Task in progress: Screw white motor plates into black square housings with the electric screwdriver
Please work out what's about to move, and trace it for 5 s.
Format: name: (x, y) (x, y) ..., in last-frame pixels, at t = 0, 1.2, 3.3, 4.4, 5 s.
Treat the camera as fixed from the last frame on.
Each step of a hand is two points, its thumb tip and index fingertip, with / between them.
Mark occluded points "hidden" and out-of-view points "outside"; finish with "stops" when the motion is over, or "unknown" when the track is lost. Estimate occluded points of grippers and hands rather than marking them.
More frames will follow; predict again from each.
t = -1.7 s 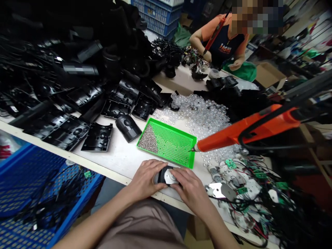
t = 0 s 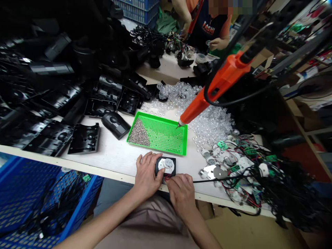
orange electric screwdriver: (215, 89) (215, 89) (192, 74) (213, 139) (241, 140)
black square housing: (165, 167) (160, 167) (166, 162) stops
left hand: (162, 168)/(162, 156) (163, 177)/(164, 159) (167, 163)/(166, 156) stops
right hand: (169, 181)/(165, 183) (168, 169)/(162, 164) (173, 95)/(182, 79) (192, 137)/(190, 131) (212, 136)/(206, 123)

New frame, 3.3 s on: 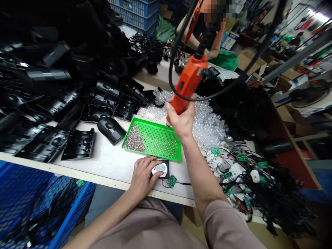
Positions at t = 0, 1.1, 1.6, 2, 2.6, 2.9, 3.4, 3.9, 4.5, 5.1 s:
orange electric screwdriver: (187, 84) (207, 147) (232, 149) (229, 160) (238, 169) (253, 175) (208, 163) (224, 182) (210, 149) (245, 157)
left hand: (161, 170)/(161, 163) (160, 170)/(161, 163) (159, 171)/(161, 161) (162, 176)/(164, 172) (164, 184)/(170, 181) (159, 175)/(159, 160) (161, 172)/(161, 164) stops
right hand: (167, 106)/(176, 91) (185, 146)/(184, 139) (203, 146)/(198, 133) (203, 167)/(186, 144) (209, 180)/(189, 151) (215, 179)/(201, 148) (180, 164)/(175, 151) (186, 169)/(181, 154) (187, 146)/(186, 137) (203, 152)/(199, 133)

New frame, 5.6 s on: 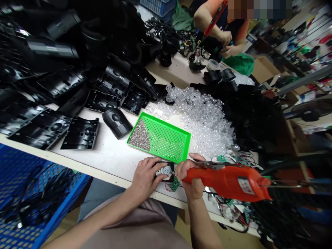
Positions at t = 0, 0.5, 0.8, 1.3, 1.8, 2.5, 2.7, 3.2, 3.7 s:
orange electric screwdriver: (226, 181) (226, 197) (224, 158) (217, 158) (216, 158) (209, 178) (221, 177) (252, 177) (216, 153)
left hand: (166, 173)/(167, 165) (165, 172)/(166, 165) (165, 173)/(166, 164) (166, 173)/(166, 164) (165, 173)/(166, 164) (165, 173)/(162, 157) stops
right hand: (196, 177)/(192, 157) (193, 194)/(183, 170) (202, 155)/(202, 143) (195, 155)/(194, 145) (195, 155)/(195, 144) (186, 185)/(176, 154) unknown

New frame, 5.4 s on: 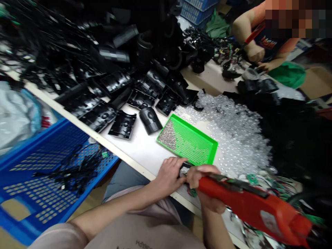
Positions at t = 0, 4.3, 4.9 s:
orange electric screwdriver: (249, 207) (249, 135) (249, 135)
black square housing: (185, 169) (191, 177) (188, 174)
small clear plastic lens piece: hidden (237, 153) (191, 175)
left hand: (187, 177)/(188, 161) (150, 167)/(157, 164) (177, 177)/(185, 163)
right hand: (223, 204)/(197, 171) (234, 145)/(225, 148) (189, 184)/(185, 174)

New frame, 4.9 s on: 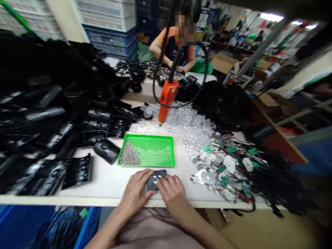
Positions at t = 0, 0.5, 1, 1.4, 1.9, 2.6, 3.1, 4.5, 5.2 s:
white motor plate with circuit board and cable: hidden hidden hidden hidden (241, 155) (205, 194) (185, 169) (165, 197) (154, 197)
right hand: (159, 188)/(154, 181) (193, 198)/(187, 185) (251, 170)/(250, 171) (297, 156)/(291, 146) outside outside (236, 164)/(232, 157) (169, 201)/(162, 195) (155, 200)/(152, 193)

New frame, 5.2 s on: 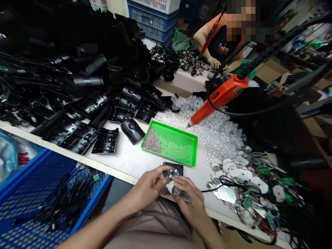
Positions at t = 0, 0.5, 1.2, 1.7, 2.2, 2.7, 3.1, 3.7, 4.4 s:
white motor plate with circuit board and cable: (174, 188) (174, 180) (173, 172) (171, 170) (172, 170) stops
left hand: (167, 180)/(172, 169) (172, 173)/(172, 165) (164, 177)/(165, 167) (167, 179)/(168, 163) (165, 177)/(168, 178) (171, 188)/(178, 185) (171, 176)/(175, 164) (172, 171)/(174, 161) (173, 172)/(174, 160)
right hand: (174, 191)/(174, 184) (173, 188)/(175, 176) (174, 176)/(172, 166) (174, 174)/(171, 163) (176, 174)/(170, 161) (179, 178)/(171, 163) (180, 178)/(174, 164) (177, 184)/(175, 188) (181, 179)/(179, 159)

